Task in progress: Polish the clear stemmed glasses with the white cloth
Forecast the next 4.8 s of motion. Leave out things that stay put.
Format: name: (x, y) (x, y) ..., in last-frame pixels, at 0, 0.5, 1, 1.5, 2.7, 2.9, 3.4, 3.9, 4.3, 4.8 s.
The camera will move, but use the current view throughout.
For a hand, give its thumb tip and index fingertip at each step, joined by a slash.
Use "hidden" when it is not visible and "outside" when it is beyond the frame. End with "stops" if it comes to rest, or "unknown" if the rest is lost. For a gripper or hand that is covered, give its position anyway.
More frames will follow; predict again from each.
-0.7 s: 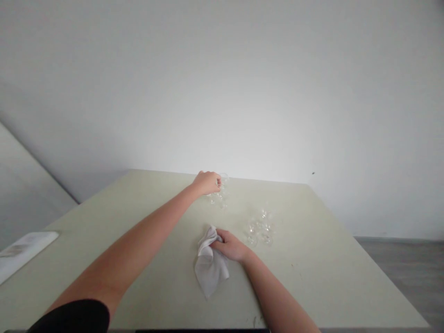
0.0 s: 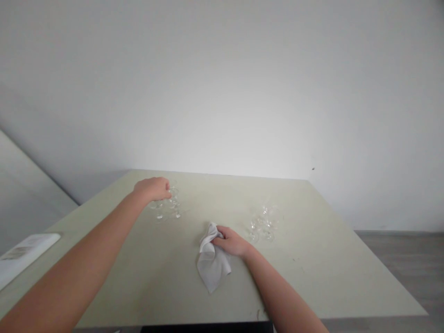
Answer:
white cloth: (212, 258) (212, 261) (211, 262) (210, 267) (210, 265) (210, 265) (210, 265) (212, 263) (213, 257) (222, 231)
bunch of clear stemmed glasses: (262, 225) (261, 223) (246, 217) (156, 230) (155, 230) (155, 230) (157, 227) hidden hidden hidden
left hand: (168, 196)/(166, 192) (257, 210)/(270, 212) (247, 210)/(249, 212) (151, 219)/(153, 220) (156, 219)/(153, 207) (157, 219)/(152, 206) (161, 214)/(152, 201) (203, 244)/(199, 231) (212, 229)/(209, 230) (225, 242)/(223, 226)
right hand: (211, 241)/(207, 241) (211, 241)/(206, 237) (211, 245)/(206, 240) (206, 249)/(206, 249) (208, 248)/(208, 248) (207, 248)/(208, 248) (207, 249)/(208, 248) (210, 244)/(207, 244) (210, 233)/(213, 234) (218, 225)/(211, 225)

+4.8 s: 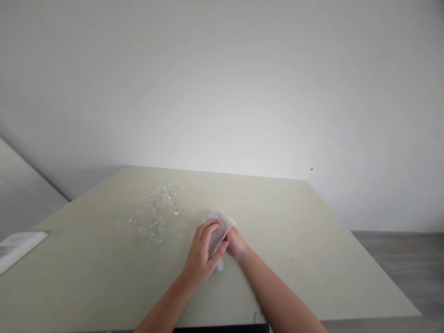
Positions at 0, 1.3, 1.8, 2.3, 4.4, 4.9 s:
clear stemmed glass: (156, 232) (156, 232) (153, 237) (217, 222) (219, 227) (213, 221)
left hand: (223, 242)/(222, 226) (233, 267)/(242, 253) (172, 236)/(155, 232) (215, 221)/(218, 220) stops
right hand: (216, 225)/(209, 225) (214, 247)/(218, 230) (241, 216)/(222, 216) (219, 227)/(224, 214) unknown

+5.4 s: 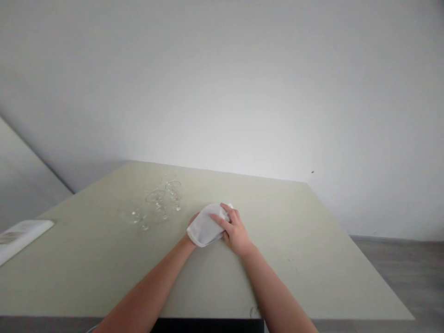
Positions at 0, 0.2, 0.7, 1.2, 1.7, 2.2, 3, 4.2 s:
white cloth: (209, 225) (217, 222) (224, 229) (223, 232) (224, 233) (225, 224) hidden (220, 249)
clear stemmed glass: (210, 224) (211, 223) (215, 227) (215, 228) (215, 227) (212, 212) (213, 216) (214, 217)
left hand: (218, 218)/(218, 211) (213, 218)/(214, 214) (217, 225)/(217, 228) (216, 226)/(217, 228) (215, 228)/(219, 226) (220, 214)/(219, 207) (213, 212)/(219, 205) (211, 214)/(218, 205)
right hand: (225, 229)/(211, 216) (226, 224)/(218, 209) (223, 229)/(222, 225) (225, 231)/(226, 231) (222, 233)/(223, 233) (217, 232)/(215, 229) unknown

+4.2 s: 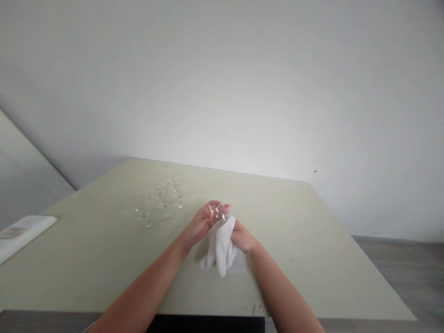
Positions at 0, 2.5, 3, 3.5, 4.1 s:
white cloth: (223, 247) (232, 221) (233, 222) (236, 233) (229, 236)
clear stemmed glass: (218, 215) (266, 199) stops
clear stemmed glass: (135, 209) (135, 209) (151, 218) (224, 226) (218, 226)
right hand: (221, 232)/(217, 233) (241, 205)/(227, 208) (238, 216)/(223, 212) (238, 210)/(227, 218) (220, 227)/(222, 216)

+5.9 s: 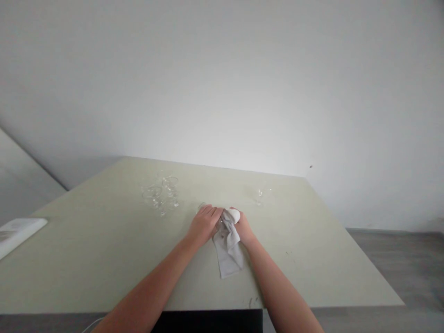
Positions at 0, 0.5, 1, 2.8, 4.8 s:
white cloth: (228, 240) (229, 246) (231, 246) (220, 235) hidden
clear stemmed glass: (219, 223) (219, 224) (219, 224) (212, 206) (261, 202)
left hand: (215, 220)/(222, 214) (215, 221)/(219, 219) (214, 220)/(218, 217) (216, 208)/(213, 198) (269, 209)/(262, 193)
right hand: (224, 220)/(228, 221) (221, 225)/(225, 226) (222, 225)/(225, 226) (220, 223)/(218, 227) unknown

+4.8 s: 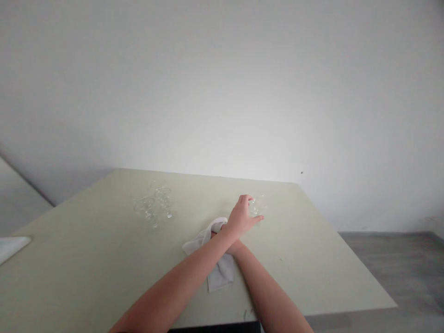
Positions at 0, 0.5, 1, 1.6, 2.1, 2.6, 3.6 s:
white cloth: hidden (220, 230) (218, 237) (216, 245) (215, 241) (215, 242) (219, 242)
clear stemmed glass: (145, 210) (145, 210) (200, 214) (210, 224) (213, 217) stops
left hand: (261, 216)/(254, 200) (166, 213)/(129, 211) (197, 219)/(193, 204) (213, 221)/(217, 219) (213, 223)/(215, 219) (212, 223)/(215, 218) (218, 223)/(222, 212)

